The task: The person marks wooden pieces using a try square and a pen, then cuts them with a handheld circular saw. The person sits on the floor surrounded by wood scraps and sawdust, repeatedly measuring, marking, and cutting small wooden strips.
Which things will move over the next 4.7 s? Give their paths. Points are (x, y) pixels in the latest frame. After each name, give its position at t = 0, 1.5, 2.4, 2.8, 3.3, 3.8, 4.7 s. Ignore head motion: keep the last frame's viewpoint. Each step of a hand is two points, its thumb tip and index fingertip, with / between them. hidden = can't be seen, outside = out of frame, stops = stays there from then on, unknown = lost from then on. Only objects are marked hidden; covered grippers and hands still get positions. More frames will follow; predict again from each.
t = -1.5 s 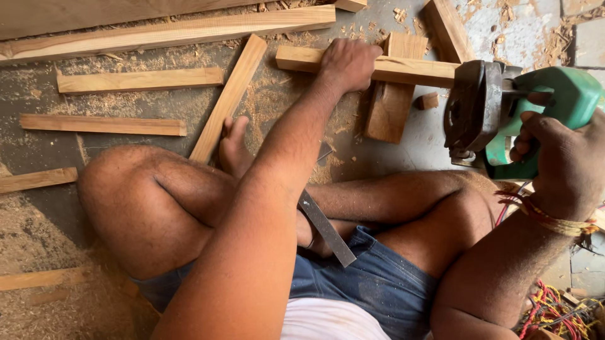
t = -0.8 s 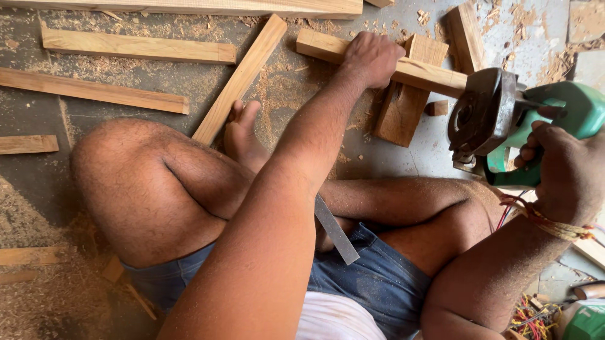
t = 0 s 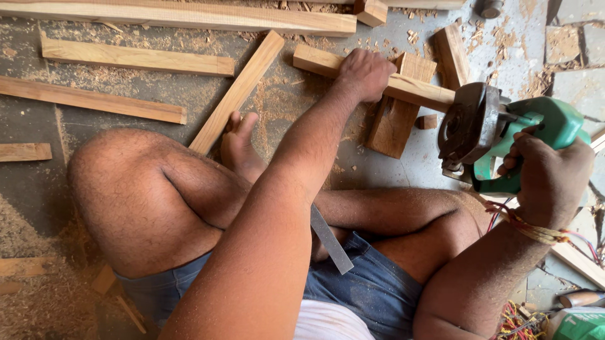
green handheld circular saw: (506, 137) (578, 127) (596, 148) (584, 132) stops
short pale wooden strip with dark grain: (378, 79) (372, 78) (361, 69) (363, 76) (184, 39) (181, 26) (37, 82)
small pale wooden offcut: hidden (460, 102) (460, 102) (460, 102) (459, 87) (456, 90) (419, 10)
tiny brown wooden block: (427, 122) (427, 122) (427, 122) (427, 122) (427, 122) (427, 122) (410, 30)
left hand: (373, 84)/(378, 79) (368, 83)/(376, 84) (361, 80)/(371, 71) (367, 93)/(373, 73) (187, 47)/(195, 17) (185, 49)/(202, 5) (99, 98)/(89, 40)
right hand: (523, 137)/(521, 136) (591, 145)/(595, 134) (575, 168)/(558, 160) (569, 125)/(576, 119) (447, 103)/(458, 76) (429, 96)/(437, 83) (394, 42)/outside

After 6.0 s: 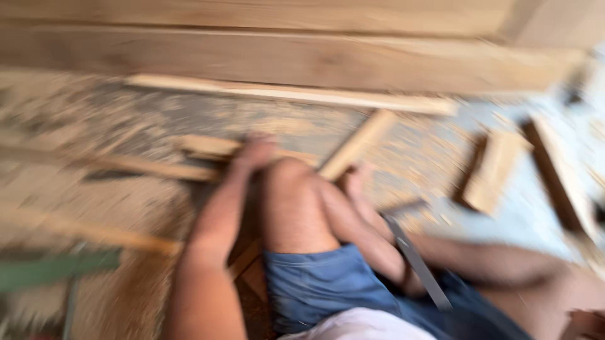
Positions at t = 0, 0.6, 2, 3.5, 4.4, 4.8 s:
short pale wooden strip with dark grain: (232, 148) (256, 108) (342, 141) (389, 121) (434, 160) (435, 159)
short brown wooden strip: (269, 155) hidden (326, 144) (395, 143) (420, 171) (427, 167)
thick reddish wooden strip: (560, 175) (560, 175) (548, 178) (402, 128) (419, 165) (422, 164)
left hand: (272, 151)/(272, 150) (317, 169)/(321, 158) (342, 164)/(356, 132) (378, 119)/(378, 108) (378, 139)/(386, 129) (399, 150)/(385, 136)
right hand: (491, 230)/(498, 207) outside (538, 188)/(550, 181) (408, 178)/(436, 136) (455, 179)/(453, 150) (446, 182)/(454, 151)

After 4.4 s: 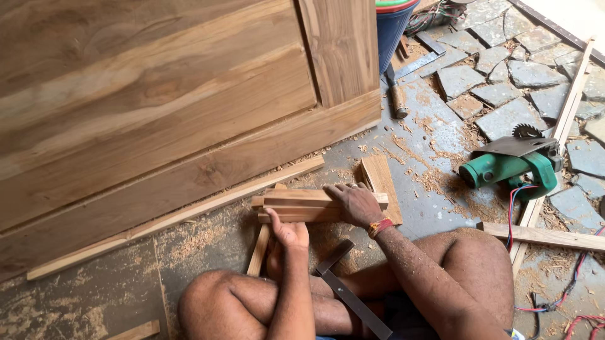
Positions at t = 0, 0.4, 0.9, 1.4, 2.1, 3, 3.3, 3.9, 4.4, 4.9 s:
short pale wooden strip with dark grain: (321, 198) (321, 196) (324, 199) (325, 194) (327, 192) (307, 195) (302, 193) (325, 169) (334, 170) (338, 167)
short brown wooden strip: (312, 216) (313, 211) (308, 210) (312, 208) (315, 203) (308, 208) (299, 205) (316, 188) (325, 194) (325, 190)
thick reddish wooden strip: (317, 207) (318, 205) hidden hidden hidden hidden hidden (341, 181) stops
left hand: (269, 211)/(276, 195) (289, 209)/(281, 199) (282, 206)/(289, 194) (284, 204)/(289, 196) (302, 208)/(288, 191) (300, 211)/(285, 196) (312, 209)/(294, 182) (331, 218)/(290, 168) (335, 225)/(312, 179) (335, 215)/(313, 177)
right hand: (345, 202)/(328, 183) (339, 209)/(327, 185) (346, 210)/(330, 182) (344, 203)/(328, 177) (343, 196)/(329, 173) (358, 197)/(341, 180) (338, 212)/(329, 182) (325, 208)/(326, 197) (325, 216)/(324, 204) (324, 219)/(320, 202)

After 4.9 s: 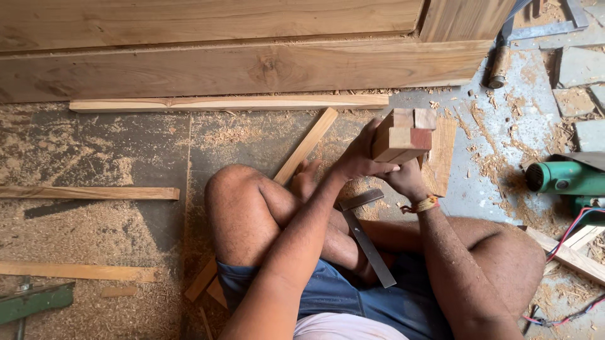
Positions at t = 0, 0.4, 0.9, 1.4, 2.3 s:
short pale wooden strip with dark grain: (421, 125) (428, 135) (408, 151) hidden hidden
long thin wooden strip: (89, 193) (89, 193) (89, 193) (75, 204) (213, 124)
left hand: (396, 172)/(390, 124) (421, 174)/(412, 120) (220, 180)/(214, 165) (181, 180)/(185, 171) (327, 118)/(337, 74)
right hand: (375, 172)/(379, 154) (379, 164)/(398, 169) (375, 161)/(384, 165) (415, 162)/(416, 163) unknown

